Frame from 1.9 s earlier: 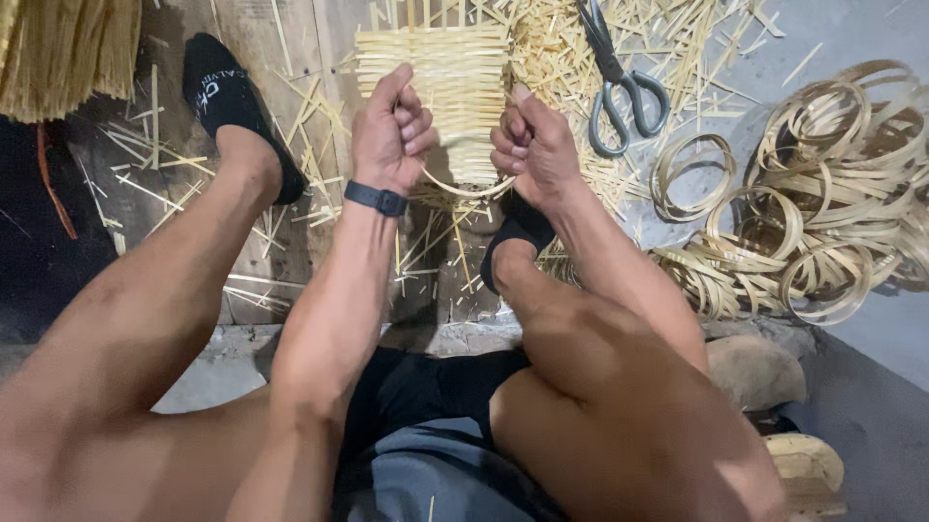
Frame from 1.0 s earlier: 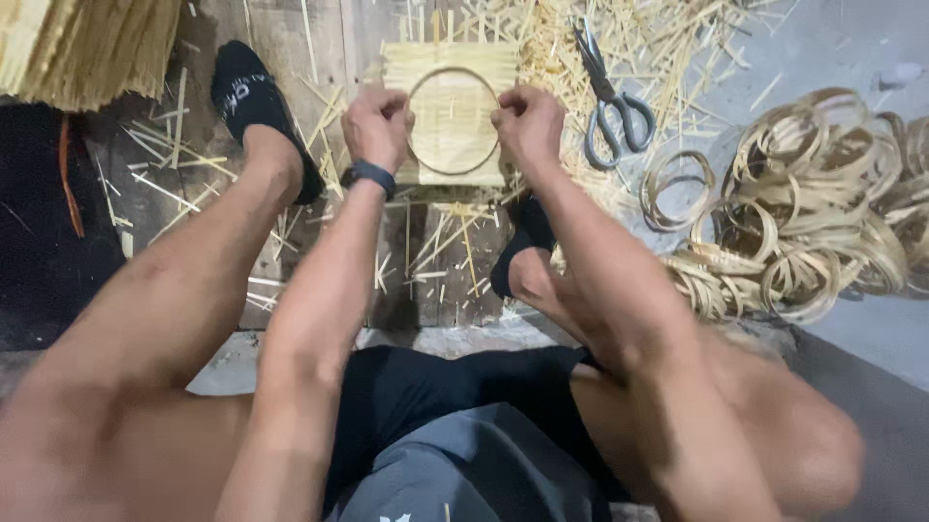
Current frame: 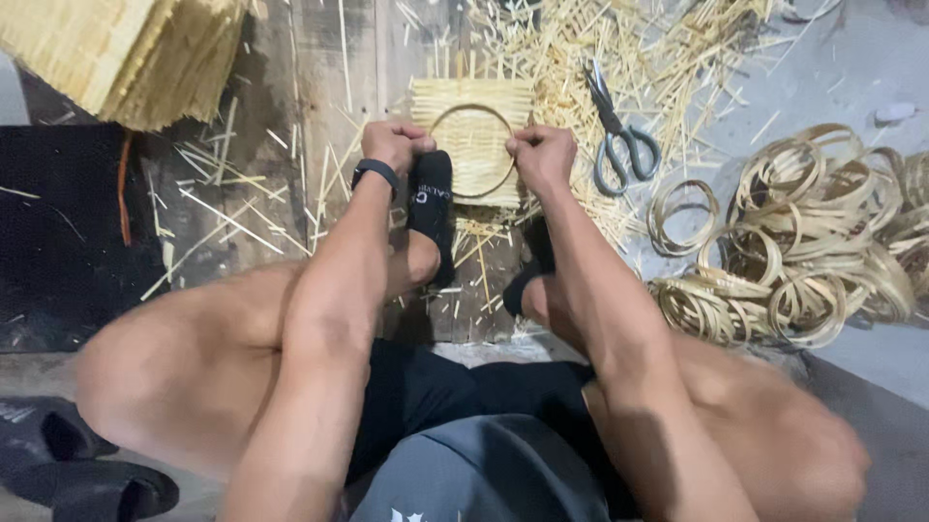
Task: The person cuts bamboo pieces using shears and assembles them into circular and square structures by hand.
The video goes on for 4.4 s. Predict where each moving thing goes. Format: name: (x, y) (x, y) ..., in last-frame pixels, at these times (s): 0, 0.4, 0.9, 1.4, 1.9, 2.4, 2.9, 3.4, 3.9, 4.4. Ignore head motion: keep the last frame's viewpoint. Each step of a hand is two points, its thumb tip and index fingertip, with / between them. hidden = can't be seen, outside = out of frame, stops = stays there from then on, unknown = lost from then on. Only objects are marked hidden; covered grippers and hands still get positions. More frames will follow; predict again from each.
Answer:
round wooden mold with handle: hidden hidden hidden hidden hidden hidden (452, 108) (429, 143) stops
thin bamboo ring: (472, 149) (470, 156) (462, 158) (468, 139) (462, 134) (456, 132) (453, 103) (430, 140) stops
woven bamboo mat: (472, 138) (472, 138) (474, 145) (473, 132) (465, 131) (463, 127) (473, 65) hidden hidden hidden
left hand: (430, 145)/(422, 136) (433, 140)/(424, 138) (471, 113)/(470, 106) (462, 83)/(459, 84) (457, 71)/(449, 80) (455, 63)/(445, 77) (459, 82)/(454, 57) (477, 174)/(470, 125) (490, 153)/(462, 52) (489, 93)/outside
right hand: (511, 142)/(518, 135) (508, 145)/(512, 139) (455, 190)/(455, 208) (499, 121)/(500, 129) (496, 104)/(503, 113) (470, 166)/(462, 170) (539, 114)/(529, 130) (700, 335)/(724, 264) (655, 290)/(682, 232) (653, 190)/(678, 146)

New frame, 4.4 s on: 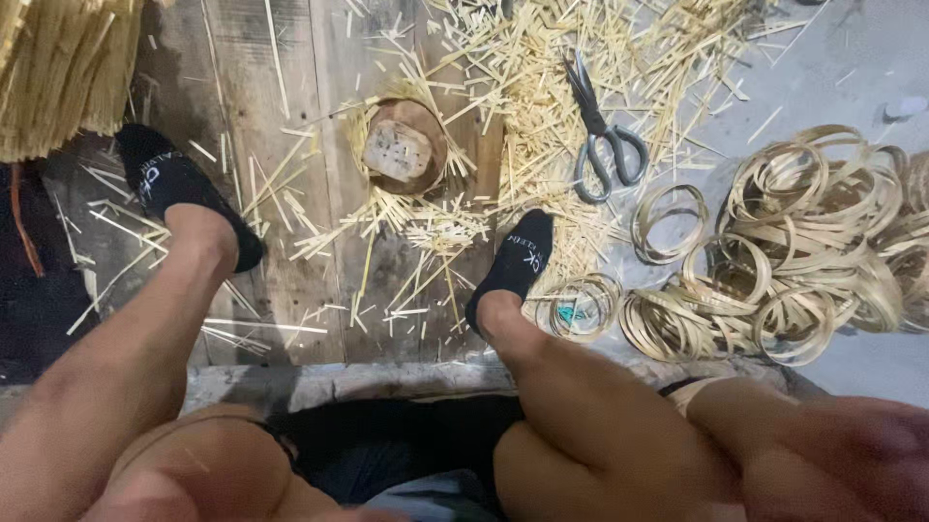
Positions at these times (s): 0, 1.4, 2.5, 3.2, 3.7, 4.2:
large metal shears: (598, 128) (516, 193) (530, 177) (528, 179) (529, 179) (522, 174)
round wooden mold with handle: (402, 146) (453, 161) (453, 169) (448, 173) (455, 180) (447, 177)
thin bamboo ring: (402, 144) (451, 154) (450, 165) (446, 168) (450, 177) (443, 172)
left hand: (445, 252)/(357, 106) (479, 184)/(432, 131) (462, 188)/(440, 136) (465, 204)/(471, 160) (470, 211)/(485, 192) (461, 203)/(450, 154)
right hand: (648, 343)/(680, 301) (521, 216)/(546, 198) (533, 198)/(567, 185) (527, 197)/(565, 182) (537, 205)/(570, 181) (539, 201)/(559, 177)

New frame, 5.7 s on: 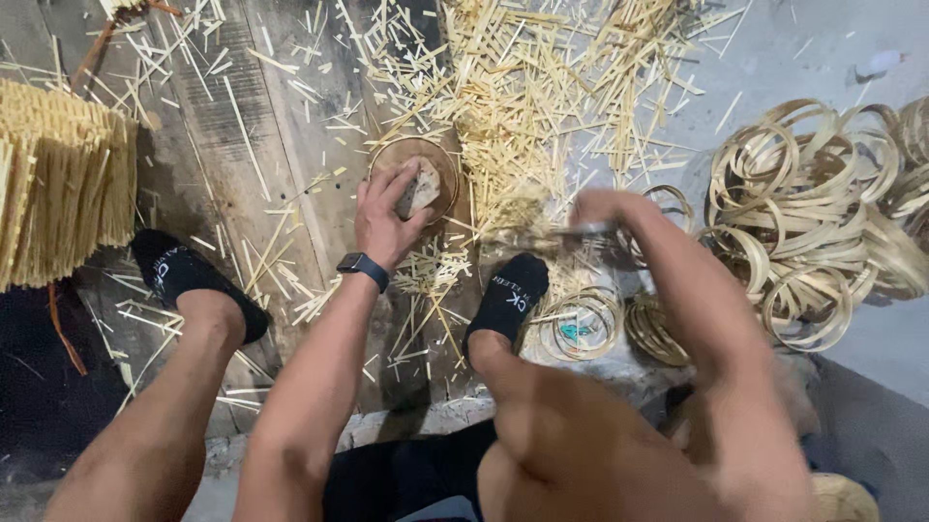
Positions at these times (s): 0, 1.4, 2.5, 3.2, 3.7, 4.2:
large metal shears: (581, 235) (587, 129) stops
round wooden mold with handle: (415, 181) (434, 198) (467, 215) (536, 228) (430, 175) (480, 211)
thin bamboo ring: (414, 178) (434, 198) (417, 206) hidden hidden hidden
woven bamboo mat: (125, 6) (125, 6) (125, 6) outside outside (248, 177)
left hand: (425, 215)/(416, 164) (405, 214)/(414, 209) (382, 178)/(385, 181) outside (189, 75)/(178, 66) (261, 200)/(225, 204)
right hand: (576, 241)/(591, 232) (473, 215)/(473, 219) (483, 209)/(473, 220) (560, 246)/(551, 218) (448, 201)/(442, 178) (507, 200)/(505, 197)

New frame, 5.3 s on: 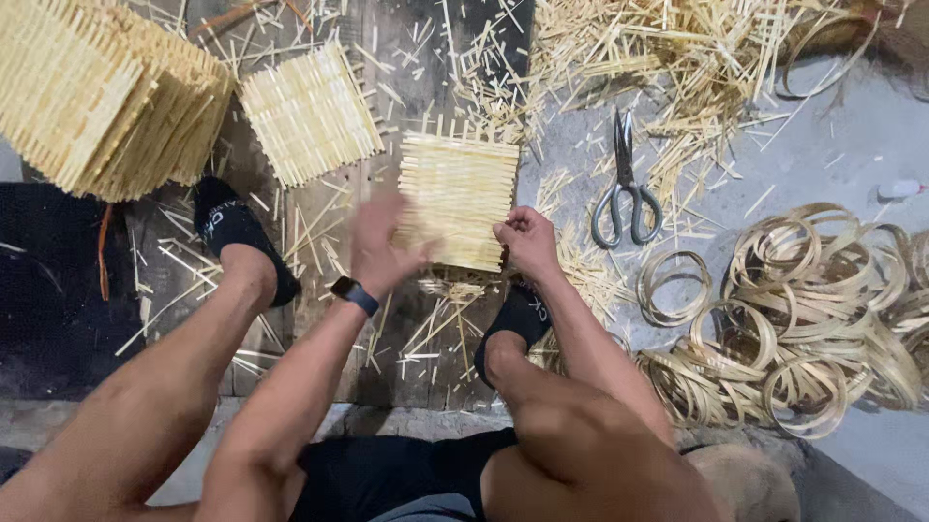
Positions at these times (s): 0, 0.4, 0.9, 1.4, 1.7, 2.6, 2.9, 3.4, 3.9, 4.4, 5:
thin bamboo ring: hidden hidden (687, 283) (700, 264) (589, 263) (530, 286) (517, 221) (488, 249) (481, 229) (458, 217) (455, 214)
left hand: (428, 237)/(400, 207) (415, 219)/(402, 212) (411, 218)/(395, 204) (512, 227)/(509, 199) (579, 239)/(589, 222) (499, 174)/(511, 238) (453, 169)/(473, 195) (462, 196)/(455, 216) (433, 180)/(439, 195) (416, 207)/(411, 199) (415, 206)/(407, 199)
right hand: (497, 226)/(505, 222) (493, 231)/(507, 228) (659, 300)/(677, 300) (688, 269)/(685, 266) (625, 261)/(621, 246) (526, 237)/(530, 224) (498, 276)/(510, 271) (537, 210)/(529, 240) (535, 227)/(530, 225) (501, 211)/(507, 201) (498, 209)/(504, 202)

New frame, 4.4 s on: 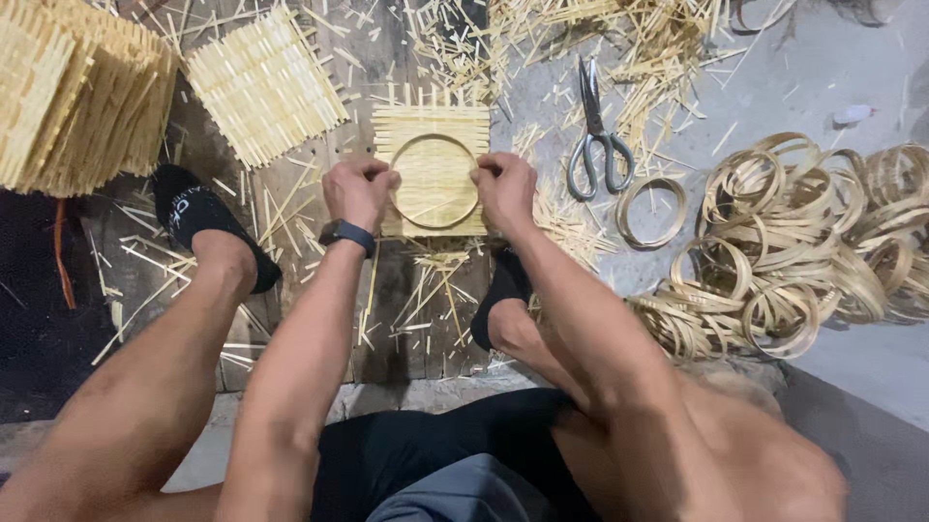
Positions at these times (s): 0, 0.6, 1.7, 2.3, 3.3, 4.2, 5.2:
large metal shears: (595, 135) (595, 135) (595, 135) (595, 135) (595, 135) (590, 158) (513, 184)
round wooden mold with handle: hidden hidden hidden hidden hidden (434, 193) (442, 173)
woven bamboo mat: (431, 170) (431, 170) (431, 170) (447, 180) (441, 183) hidden hidden
left hand: (391, 174)/(384, 166) (389, 174)/(380, 168) (388, 182)/(380, 177) (447, 147)/(445, 140) (439, 132)/(433, 131) (430, 235)/(454, 191) (453, 189)/(419, 143)
right hand: (477, 172)/(482, 162) (474, 171)/(480, 163) (473, 174)/(475, 168) (431, 223)/(428, 242) (493, 136)/(495, 152) (582, 194)/(600, 178) (530, 201)/(546, 185)

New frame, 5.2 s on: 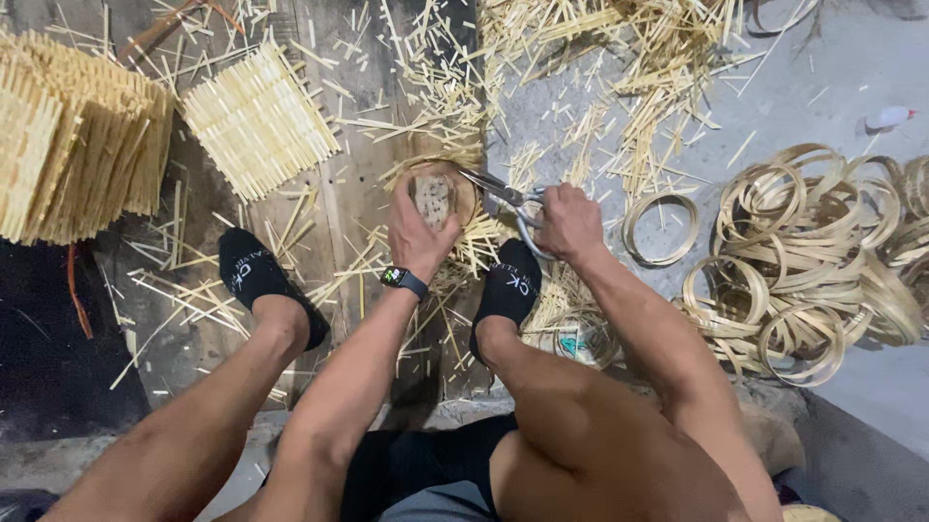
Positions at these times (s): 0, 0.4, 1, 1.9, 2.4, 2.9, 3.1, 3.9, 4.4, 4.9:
large metal shears: (515, 200) (523, 193) (501, 186) (502, 183) (507, 185) (513, 194) (498, 188) (558, 171) (596, 162) (596, 162)
round wooden mold with handle: (437, 199) (441, 197) (450, 203) (438, 196) (441, 199) (440, 205) (442, 211) (447, 208) (452, 220) (449, 224)
thin bamboo ring: (437, 197) (440, 196) (446, 201) (436, 195) (439, 196) (440, 204) (442, 207) (447, 207) (453, 213) (449, 220)
left hand: (449, 214)/(411, 170) (443, 220)/(425, 170) (456, 221)/(470, 180) (462, 214)/(441, 183) (444, 228)/(432, 179) (429, 234)/(454, 197) (441, 242)/(461, 210) (447, 248)/(465, 223) (437, 168)/(432, 180) (420, 178)/(414, 176)
right hand: (533, 218)/(549, 200) (545, 201)/(560, 189) (518, 205)/(545, 179) (509, 202)/(541, 180) (523, 203)/(546, 182) (532, 203)/(557, 185) (524, 208)/(547, 183) (564, 187)/(592, 175) (497, 206)/(502, 193) (484, 215)/(495, 211)

